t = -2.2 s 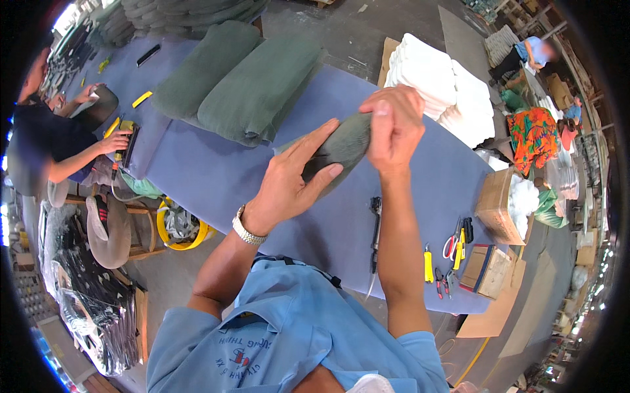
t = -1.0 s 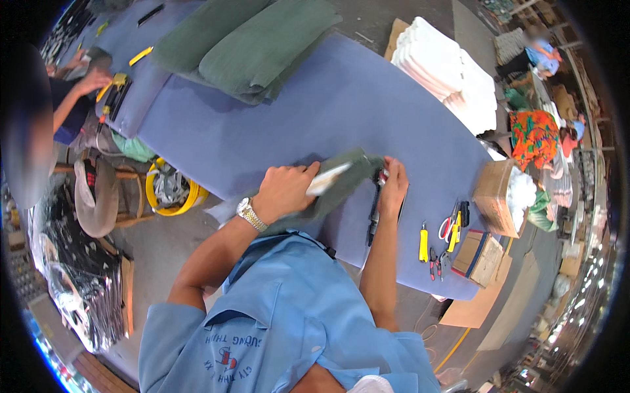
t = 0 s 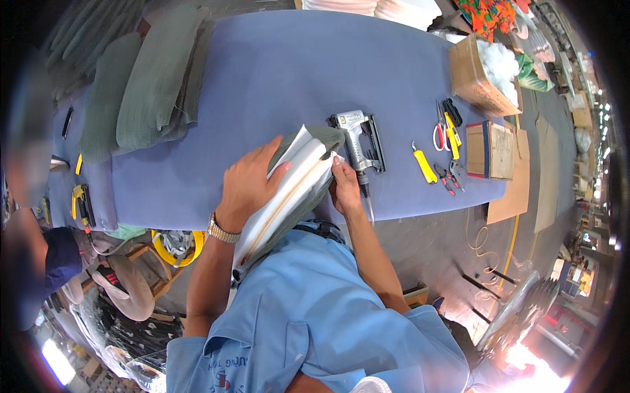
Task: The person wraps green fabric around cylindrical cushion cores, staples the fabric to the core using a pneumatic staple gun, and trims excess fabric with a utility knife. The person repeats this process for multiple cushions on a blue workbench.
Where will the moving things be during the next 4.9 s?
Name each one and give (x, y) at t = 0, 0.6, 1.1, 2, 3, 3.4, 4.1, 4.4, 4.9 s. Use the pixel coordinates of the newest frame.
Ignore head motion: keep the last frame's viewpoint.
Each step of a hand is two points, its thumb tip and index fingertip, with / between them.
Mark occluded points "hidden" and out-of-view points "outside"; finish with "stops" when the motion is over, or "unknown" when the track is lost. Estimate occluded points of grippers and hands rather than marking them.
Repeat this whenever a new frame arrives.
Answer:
green fabric cushion with white foam core: (290, 192) (294, 198) (293, 196) (300, 192) (312, 188) (312, 188) (297, 197) (281, 200) (279, 197)
yellow utility knife: (423, 164) (423, 164) (423, 164) (423, 164) (338, 130) (306, 137) (368, 186) (319, 189) (311, 188)
left hand: (287, 165)/(278, 141) (309, 155)/(317, 140) (310, 157)/(317, 140) (319, 146)/(317, 145) (340, 130)/(341, 133) (310, 116)/(320, 120) (324, 154)/(328, 144) (319, 145)/(318, 142) (315, 142)/(314, 142)
right hand: (335, 158)/(320, 157) (334, 163)/(334, 154) (323, 157)/(328, 157) (331, 161)/(331, 158) (339, 138)/(353, 116) (320, 164)/(333, 129) (382, 167)/(367, 158) (325, 166)/(319, 165) (314, 168)/(307, 164)

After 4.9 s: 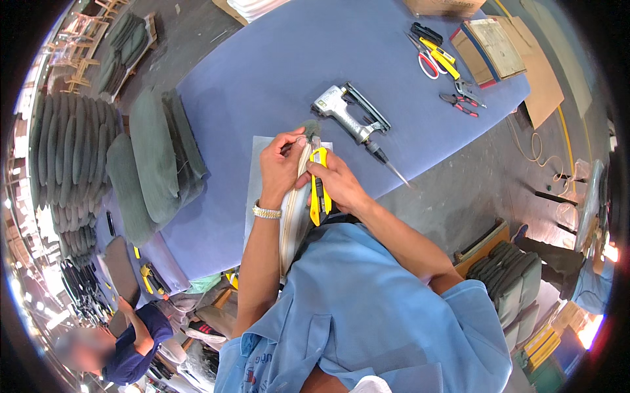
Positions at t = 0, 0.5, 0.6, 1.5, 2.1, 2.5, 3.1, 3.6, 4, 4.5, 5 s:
green fabric cushion with white foam core: (293, 204) (294, 204) (294, 204) (295, 201) (289, 228) (289, 228) (283, 204) (281, 205) stops
yellow utility knife: (318, 183) (320, 182) (320, 182) (323, 188) (320, 169) (283, 181) (282, 163) (286, 152) (287, 151) (285, 151) (280, 156)
left hand: (302, 140)/(303, 140) (303, 141)/(303, 140) (302, 141)/(303, 140) (301, 128)/(299, 134) (313, 163)/(309, 154) (293, 178)/(291, 176) (287, 158)/(277, 160) (289, 155)/(275, 157) (293, 156)/(279, 155) stops
right hand: (309, 165)/(305, 163) (307, 164)/(305, 166) (307, 165)/(305, 167) (309, 170)/(310, 171) (311, 194)/(325, 138) (318, 165)/(331, 136) (305, 149)/(306, 154) stops

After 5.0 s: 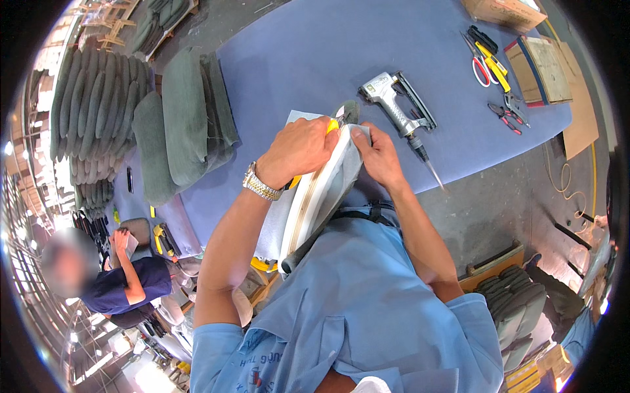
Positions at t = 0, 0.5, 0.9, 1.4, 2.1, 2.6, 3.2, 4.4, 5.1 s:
green fabric cushion with white foam core: (315, 192) (316, 193) (319, 194) (323, 193) (325, 193) (325, 193) (334, 199) (324, 177) (321, 189)
yellow utility knife: (325, 136) (328, 139) (328, 145) (324, 149) (328, 148) (329, 148) (338, 146) (446, 105) (446, 105)
left hand: (337, 132)/(321, 137) (338, 139)/(322, 142) (339, 146)/(322, 144) (339, 143)/(325, 152) (342, 141)/(330, 149) (343, 141)/(329, 147) (342, 135)/(340, 126) (360, 155)/(356, 125) (367, 157)/(370, 134)
right hand: (353, 131)/(350, 136) (352, 130)/(353, 132) (357, 136)/(356, 140) (365, 139)/(368, 148) (363, 127)/(368, 127) (366, 125)/(367, 128) (374, 147)/(374, 133) (345, 136)/(354, 148) (365, 135)/(374, 156)

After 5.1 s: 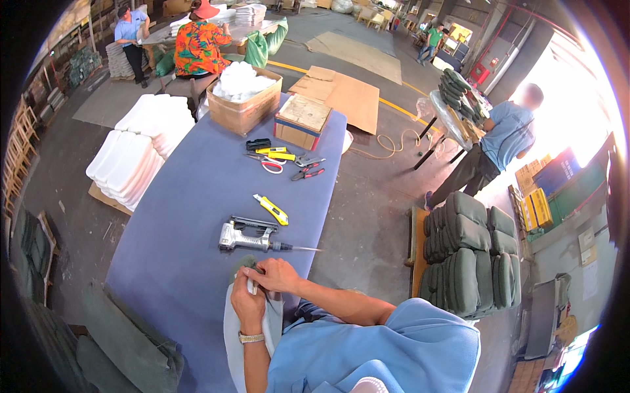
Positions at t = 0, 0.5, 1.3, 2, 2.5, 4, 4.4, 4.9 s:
green fabric cushion with white foam core: (256, 322) (255, 320) (244, 318) (236, 323) (240, 317) (237, 315) stops
silver pneumatic staple gun: (249, 236) (249, 236) (249, 236) (249, 236) (249, 236) (274, 262) (268, 260) (269, 265)
left hand: (260, 282)/(248, 269) (262, 283)/(244, 264) (255, 289)/(244, 269) (233, 267)/(221, 256) (249, 274)/(228, 262) (252, 279)/(232, 262) (249, 282)/(230, 259) (248, 284)/(227, 266)
right hand: (245, 271)/(263, 279) (255, 271)/(260, 279) (255, 275)/(263, 286) (238, 271)/(242, 284) (254, 276)/(256, 285) (281, 278)/(274, 267) (277, 275)/(269, 266) (275, 280)/(270, 271)

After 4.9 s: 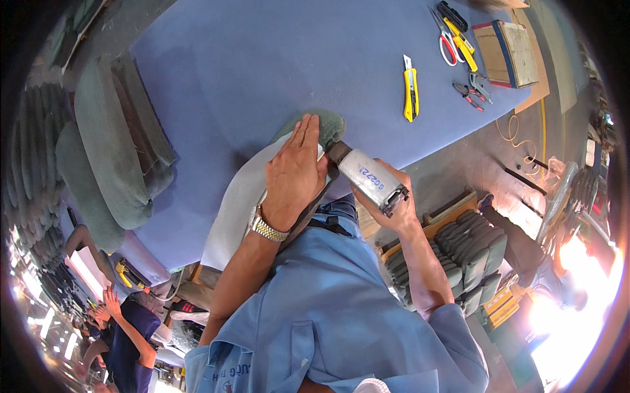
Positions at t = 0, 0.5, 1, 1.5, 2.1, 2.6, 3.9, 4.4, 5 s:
green fabric cushion with white foam core: (276, 192) (276, 187) (271, 191) (277, 196) (297, 226) (289, 213) (279, 213) stops
silver pneumatic staple gun: (368, 178) (370, 180) (363, 176) (359, 128) (373, 161) stops
yellow utility knife: (411, 89) (411, 89) (411, 89) (411, 89) (348, 114) (280, 190) (312, 159) (317, 169) (302, 193)
left hand: (318, 158)/(311, 117) (314, 162)/(315, 119) (315, 152)/(307, 114) (321, 151)/(302, 117) (333, 140)/(331, 99) (295, 192)/(280, 184) (312, 174)/(299, 146) (313, 186)/(300, 158) (305, 205)/(296, 176)
right hand: (353, 188)/(358, 172) (355, 192)/(358, 175) (355, 184)/(362, 166) (379, 119)/(393, 101) (371, 142)/(371, 108) (323, 155)/(344, 151) (326, 147)/(327, 156) (332, 153)/(333, 162) (350, 153)/(345, 161)

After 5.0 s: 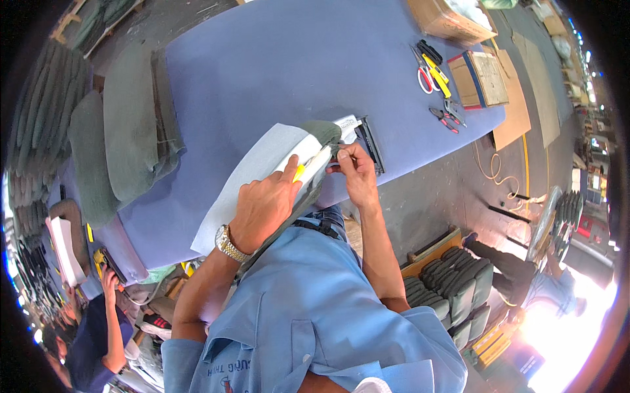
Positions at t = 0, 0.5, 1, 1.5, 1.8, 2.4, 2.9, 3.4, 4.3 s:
green fabric cushion with white foam core: (276, 192) (284, 193) (252, 222) (243, 241) (263, 228) (277, 207) (277, 207) (279, 194) (285, 179)
yellow utility knife: (298, 173) (251, 170) (262, 164) (176, 256) (182, 294) (230, 189) (386, 129) (392, 80) (392, 80)
left hand: (300, 185)/(294, 159) (272, 166)/(269, 145) (290, 158)/(281, 144) (193, 232)/(190, 231) (187, 284)/(189, 287) (252, 182)/(249, 158) (228, 191)/(211, 175) (236, 231)/(229, 226) (229, 198)/(227, 191)
right hand: (340, 149)/(336, 156) (353, 143)/(356, 143) (307, 146)/(309, 139) (239, 199)/(228, 188) (286, 161)/(280, 150) (271, 205)/(262, 176) (377, 129)/(382, 130) (361, 147)/(365, 141) (376, 179)/(378, 182)

